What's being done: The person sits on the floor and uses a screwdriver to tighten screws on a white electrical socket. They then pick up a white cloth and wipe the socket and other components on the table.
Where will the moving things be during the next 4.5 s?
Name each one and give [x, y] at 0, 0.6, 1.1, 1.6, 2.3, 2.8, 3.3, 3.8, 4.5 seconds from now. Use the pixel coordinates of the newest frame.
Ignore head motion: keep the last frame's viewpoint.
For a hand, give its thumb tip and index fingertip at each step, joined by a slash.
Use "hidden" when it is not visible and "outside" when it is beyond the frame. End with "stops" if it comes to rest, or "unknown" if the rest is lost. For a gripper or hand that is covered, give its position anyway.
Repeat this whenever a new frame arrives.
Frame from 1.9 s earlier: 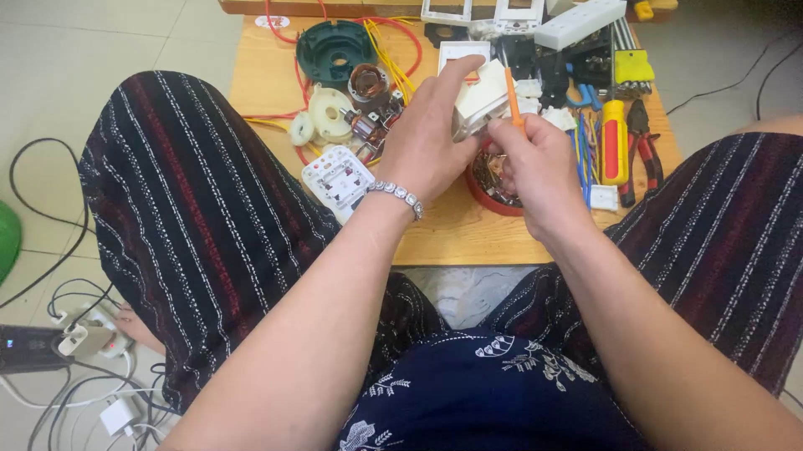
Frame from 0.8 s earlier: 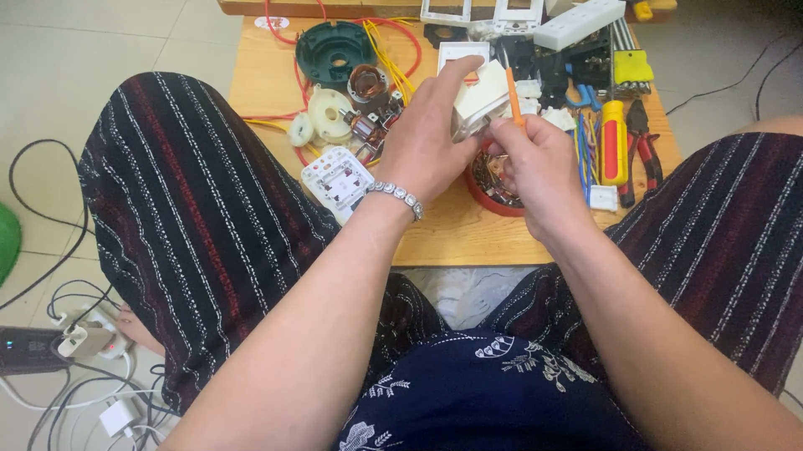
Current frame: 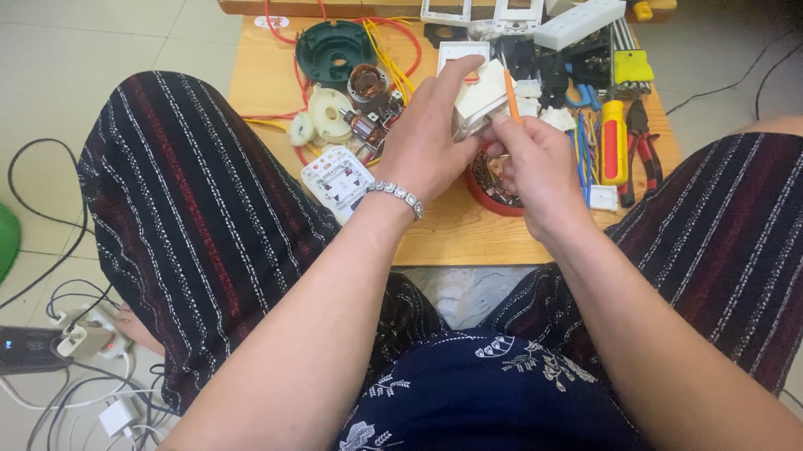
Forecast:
white electrical socket box: [481, 96] [484, 98] [482, 97] [484, 97] [459, 87] [435, 89] stops
thin orange screwdriver: [512, 100] [525, 105] [523, 104] [524, 106] [561, 112] [540, 146] [543, 149] [527, 157] [524, 164]
left hand: [473, 143]/[478, 58] [468, 145]/[478, 62] [468, 145]/[478, 60] [468, 145]/[479, 62] [462, 118]/[444, 37] [441, 97]/[390, 43] [440, 100]/[393, 47] stops
right hand: [502, 120]/[490, 138] [495, 129]/[498, 132] [491, 131]/[501, 133] [491, 136]/[502, 134] [550, 135]/[548, 152] [531, 164]/[542, 171] [536, 174]/[543, 174] [519, 179]/[534, 180] [517, 187]/[530, 187]

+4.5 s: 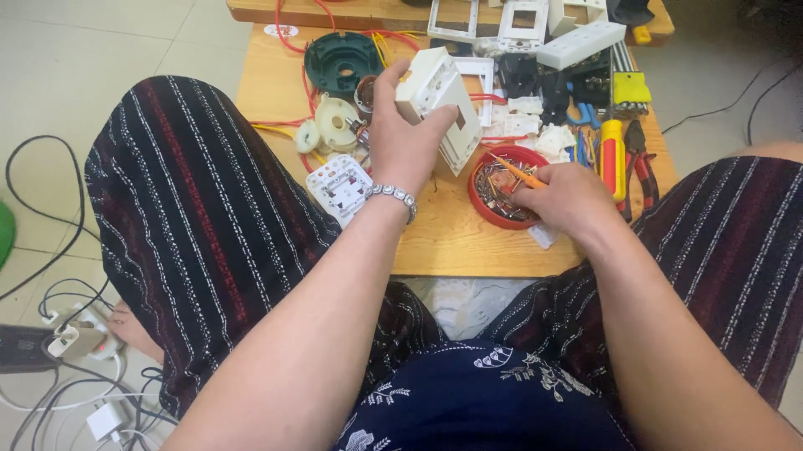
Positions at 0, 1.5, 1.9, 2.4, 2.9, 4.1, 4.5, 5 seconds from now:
white electrical socket box: [442, 106] [490, 101] [484, 128] [490, 145] [486, 150] [445, 122] [449, 119] [458, 112]
thin orange screwdriver: [524, 177] [542, 172] [544, 118] [559, 177] [555, 171] [503, 133] [508, 142] [518, 156]
left hand: [448, 116]/[405, 61] [463, 104]/[432, 71] [468, 105]/[423, 58] [500, 149]/[466, 96] [512, 144]/[472, 100] [463, 140]/[426, 97] [460, 143]/[426, 84] [459, 147]/[433, 82]
right hand: [517, 198]/[529, 199] [526, 130]/[515, 136] [521, 142]/[516, 120] [523, 129]/[527, 114] [528, 124]/[528, 111] [519, 145]/[506, 129] [525, 144]/[503, 140] [530, 150]/[498, 147]

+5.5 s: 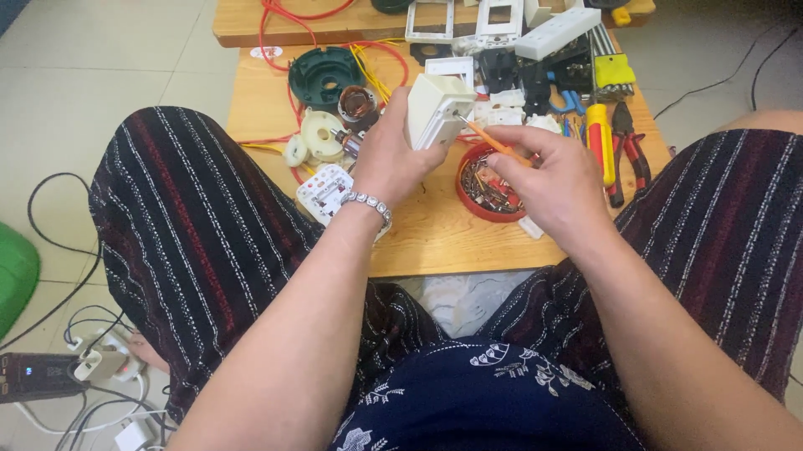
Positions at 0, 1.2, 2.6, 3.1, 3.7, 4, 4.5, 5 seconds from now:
left hand: [441, 149]/[414, 94] [444, 146]/[416, 95] [441, 154]/[412, 82] [460, 143]/[430, 98] [451, 140]/[425, 94] [453, 138]/[426, 92] [451, 140]/[429, 96] [450, 144]/[431, 101]
right hand: [495, 163]/[492, 135] [496, 155]/[494, 130] [505, 161]/[497, 141] [510, 152]/[500, 133] [509, 155]/[502, 148] [501, 167]/[501, 144] [513, 155]/[506, 140] [515, 155]/[506, 137]

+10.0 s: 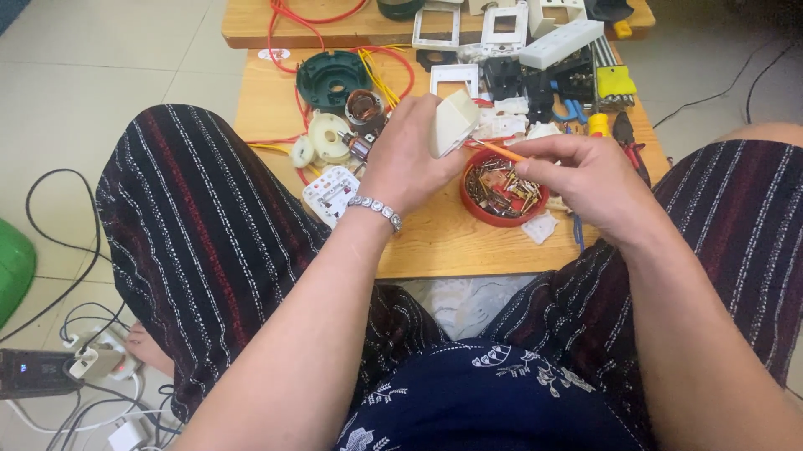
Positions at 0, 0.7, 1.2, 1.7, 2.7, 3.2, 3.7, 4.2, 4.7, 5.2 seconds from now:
right hand: [523, 171]/[513, 153] [515, 186]/[516, 164] [526, 173]/[514, 166] [523, 170]/[514, 167] [520, 185]/[517, 161] [520, 182]/[517, 156] [516, 185]/[511, 163] [517, 180]/[510, 174] [523, 177]/[513, 168] [514, 189]/[514, 167]

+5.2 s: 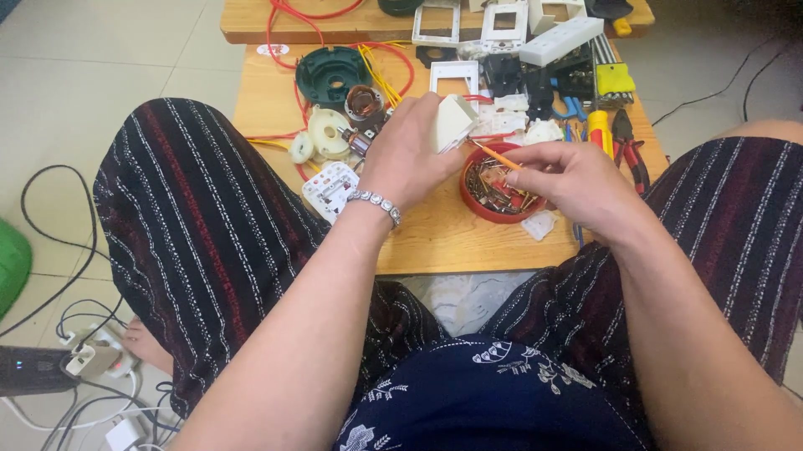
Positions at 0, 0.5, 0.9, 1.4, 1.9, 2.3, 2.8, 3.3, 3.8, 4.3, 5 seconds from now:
thin orange screwdriver: [507, 162] [511, 158] [506, 157] [501, 155] [503, 161] [501, 157] [504, 155] [503, 157] [504, 157] [505, 157] [528, 162]
right hand: [513, 185]/[514, 162] [505, 185]/[500, 170] [510, 178]/[502, 158] [511, 169]/[499, 164] [512, 183]/[503, 159] [519, 172]/[508, 157] [520, 178]/[511, 153] [518, 172]/[508, 161] [520, 179]/[509, 155] [523, 172]/[512, 157] [517, 189]/[506, 185]

